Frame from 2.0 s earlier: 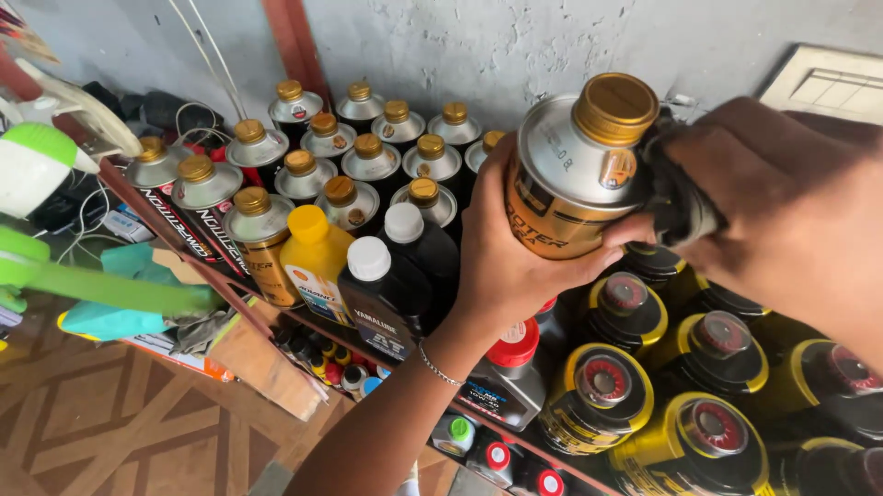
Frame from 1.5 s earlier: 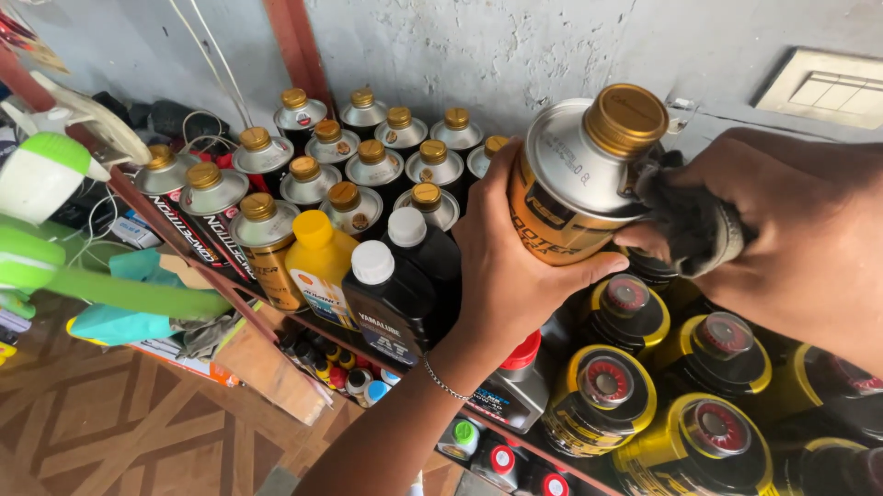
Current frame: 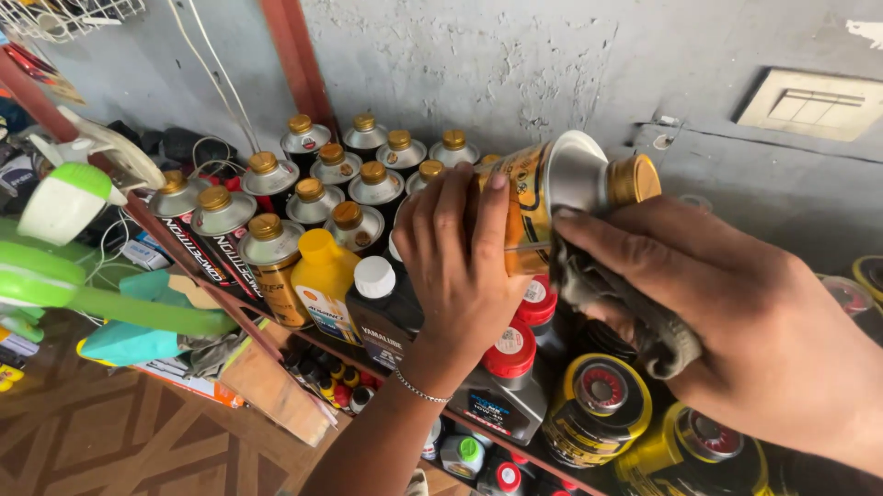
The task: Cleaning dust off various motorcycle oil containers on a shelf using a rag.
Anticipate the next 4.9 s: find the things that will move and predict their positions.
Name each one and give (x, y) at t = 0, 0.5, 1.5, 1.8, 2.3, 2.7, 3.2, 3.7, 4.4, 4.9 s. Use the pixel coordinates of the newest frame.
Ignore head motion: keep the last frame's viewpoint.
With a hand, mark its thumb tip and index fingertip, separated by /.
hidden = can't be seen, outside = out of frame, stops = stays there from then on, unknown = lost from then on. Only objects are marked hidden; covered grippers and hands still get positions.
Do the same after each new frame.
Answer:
gold oil can with gold cap: (549, 204) (497, 193) (544, 293) (549, 310) (554, 340) (493, 250) (513, 298) (426, 245) (431, 340) (417, 405)
dark grey rag: (628, 303) (649, 329) (691, 380) (690, 425) (683, 268) (622, 381) (682, 272) (495, 428) (508, 487) outside
left hand: (515, 215)/(502, 178) (517, 218)/(422, 170) (517, 274)/(481, 256) (544, 286)/(535, 272) (548, 319)/(471, 275) (550, 308)/(407, 226) (564, 398)/(467, 236) (403, 318)/(441, 269) (359, 384)/(410, 342) (392, 448)/(429, 333)
right hand: (610, 303)/(574, 221) (598, 323)/(578, 288) (690, 426)/(624, 384) (658, 347)/(652, 302) (618, 284)/(625, 255) (571, 367)/(576, 344) (629, 291)/(638, 225) (510, 482)/(467, 357) outside outside/(470, 461)

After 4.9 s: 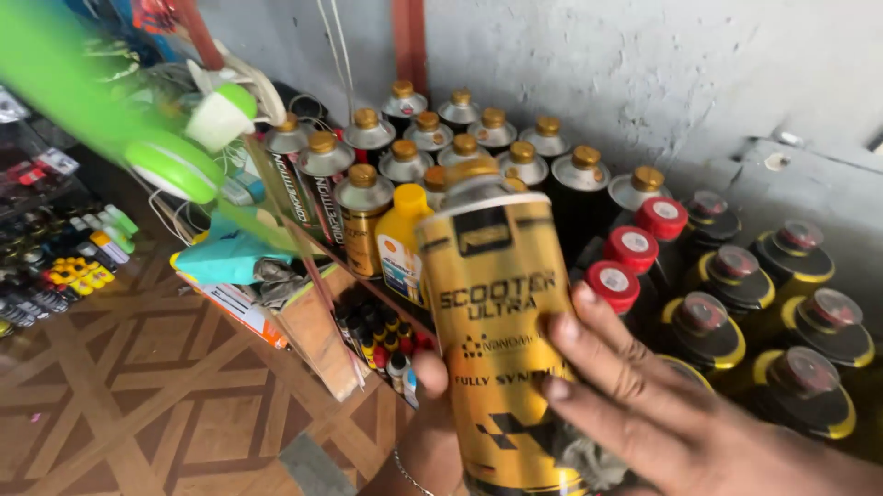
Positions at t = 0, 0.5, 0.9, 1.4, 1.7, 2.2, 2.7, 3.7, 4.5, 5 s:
gold oil can with gold cap: (504, 331) (586, 382) (554, 331) (583, 352) (534, 307) (557, 364) (582, 396) (505, 340) (607, 368) (542, 313)
dark grey rag: (590, 455) hidden hidden hidden hidden (575, 399) (606, 371) (576, 428) (629, 247) hidden
left hand: (479, 361)/(522, 271) (517, 374)/(555, 303) (518, 370)/(547, 287) (541, 365)/(574, 297) (481, 317)/(527, 282) (529, 338)/(537, 266) (559, 385)/(564, 279) (424, 332)/(532, 261) (533, 285)/(594, 281) (466, 266)/(535, 261)
right hand: (605, 488)/(554, 387) (610, 355)/(580, 339) (546, 472)/(523, 446) (576, 424)/(540, 397) (546, 459)/(502, 435) (585, 401)/(558, 333) (603, 394)/(589, 298) (584, 466)/(547, 406) (664, 271)/(617, 220) (569, 484)/(563, 370)

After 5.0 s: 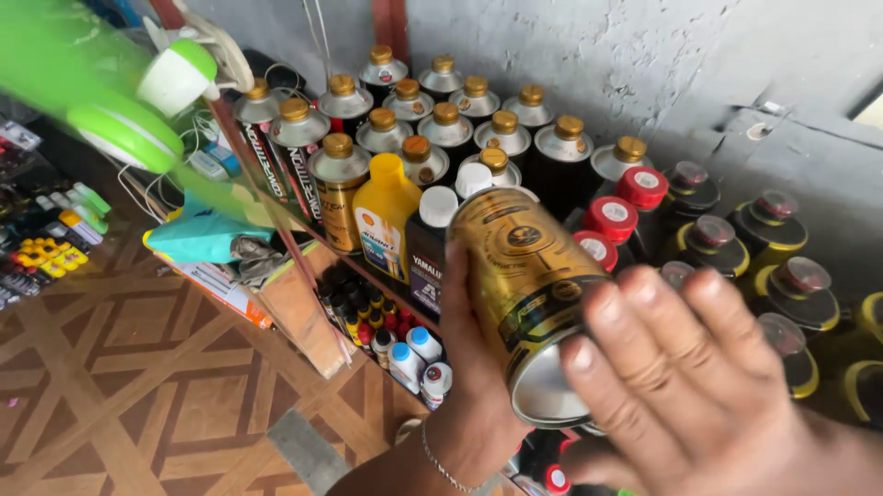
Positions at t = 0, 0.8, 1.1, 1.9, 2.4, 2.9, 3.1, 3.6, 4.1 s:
gold oil can with gold cap: (531, 296) (435, 261) (450, 148) (584, 124) (580, 131) (564, 162) (563, 179) (543, 198) (557, 186)
left hand: (453, 248)/(524, 244) (354, 232)/(431, 195) (383, 132)/(390, 83) (621, 112)/(593, 27) (631, 96)/(590, 13) (602, 141)/(584, 56) (588, 183)/(586, 126) (552, 218)/(555, 179) (504, 183)/(521, 143)
right hand: (557, 468)/(552, 353) (545, 433)/(502, 393) (550, 405)/(521, 377) (559, 405)/(538, 382) (555, 404)/(530, 380) (558, 408)/(534, 384) (559, 406)/(538, 384) (555, 404)/(537, 384) (555, 399)/(539, 379)

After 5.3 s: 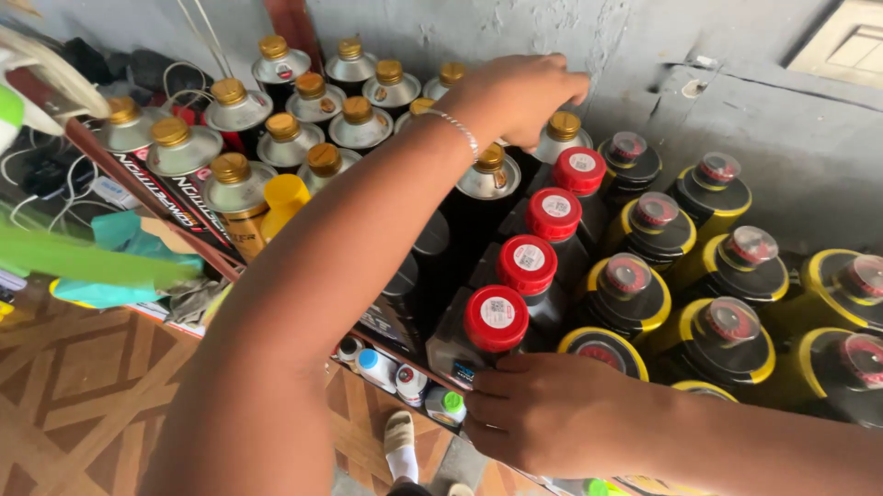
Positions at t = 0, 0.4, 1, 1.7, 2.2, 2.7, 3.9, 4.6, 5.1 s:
gold oil can with gold cap: (559, 141) (559, 141) (574, 134) (294, 209) outside outside outside outside outside
dark grey rag: hidden hidden hidden hidden (512, 462) (553, 456) outside outside outside
left hand: (516, 146)/(568, 104) (555, 129)/(570, 128) (536, 149)/(571, 129) (394, 236)/(138, 98) outside/(274, 452) outside/(315, 436) outside/(382, 376) (273, 450)/(307, 346) outside/(434, 386)
right hand: (494, 435)/(481, 417) (506, 437)/(501, 426) (503, 439)/(497, 427) (504, 440)/(467, 433) (510, 439)/(484, 432) (511, 459)/(507, 449) (500, 475)/(485, 479) outside outside

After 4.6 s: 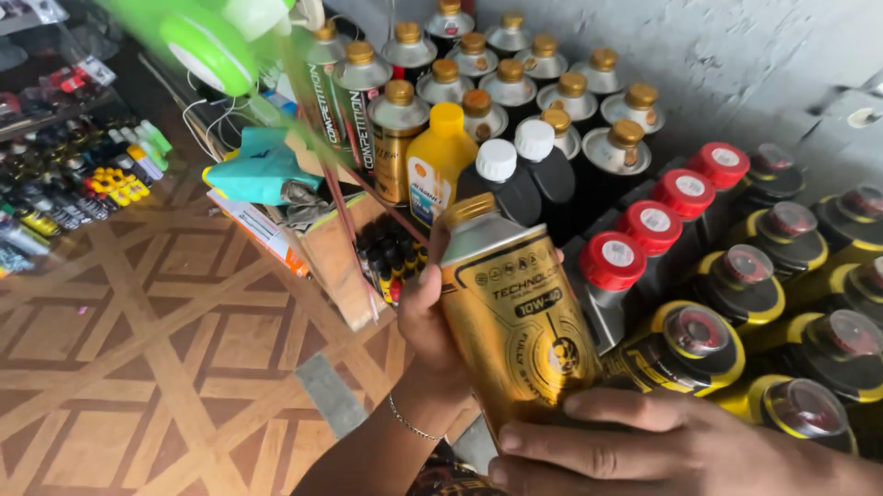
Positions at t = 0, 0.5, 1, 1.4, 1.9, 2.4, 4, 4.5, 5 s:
gold oil can with gold cap: (521, 324) (561, 415) (518, 328) (481, 345) (552, 344) (552, 359) (572, 254) (691, 138) (781, 50)
dark grey rag: (616, 392) (572, 390) (599, 363) (612, 416) (577, 426) (584, 339) hidden hidden hidden
left hand: (437, 279)/(474, 212) (528, 389)/(571, 277) (404, 259)/(429, 210) (352, 321)/(472, 206) (468, 293)/(542, 298) (514, 306)/(559, 266) (487, 287)/(512, 219) unknown
right hand: outside/(516, 469) (585, 435)/(553, 345) (578, 471)/(560, 310) (597, 415)/(568, 320) (537, 442)/(500, 432) (565, 395)/(548, 289) (547, 440)/(505, 399) (558, 474)/(544, 451) (563, 418)/(559, 407)

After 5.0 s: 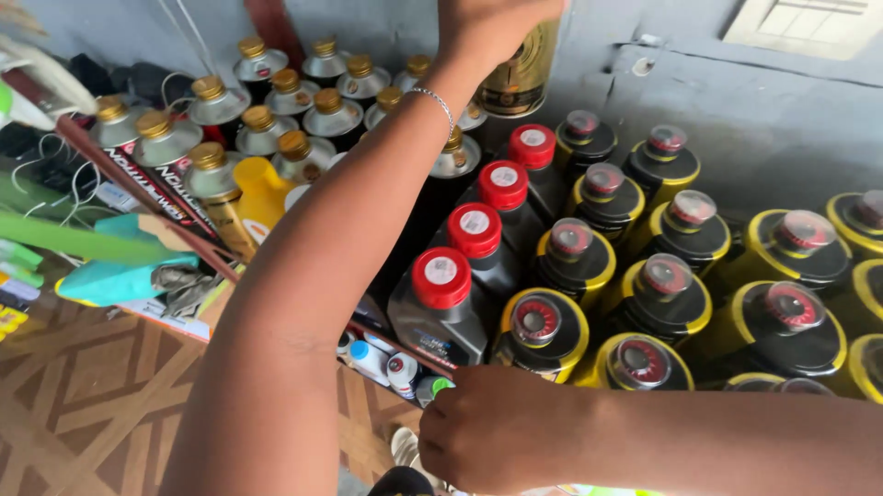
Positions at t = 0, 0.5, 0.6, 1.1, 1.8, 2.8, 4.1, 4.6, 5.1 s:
gold oil can with gold cap: (521, 58) (561, 58) (567, 59) (536, 94) (519, 128) stops
gold oil can with gold cap: (472, 113) (472, 113) (472, 113) (472, 113) (475, 97) outside outside outside outside
dark grey rag: hidden hidden hidden hidden hidden hidden (435, 457) (455, 430) (513, 354)
left hand: (559, 5)/(531, 6) (569, 83)/outside (574, 83)/(561, 2) (529, 126)/(527, 54) (473, 133)/(463, 84) outside outside/(348, 370) outside/(296, 345) (371, 486)/(288, 339)
right hand: (452, 455)/(449, 443) (464, 456)/(462, 444) (464, 455)/(461, 444) (467, 445)/(463, 436) (476, 433)/(464, 423) (468, 433)/(471, 423) outside/(362, 392) outside/(394, 353) (474, 438)/(466, 302)

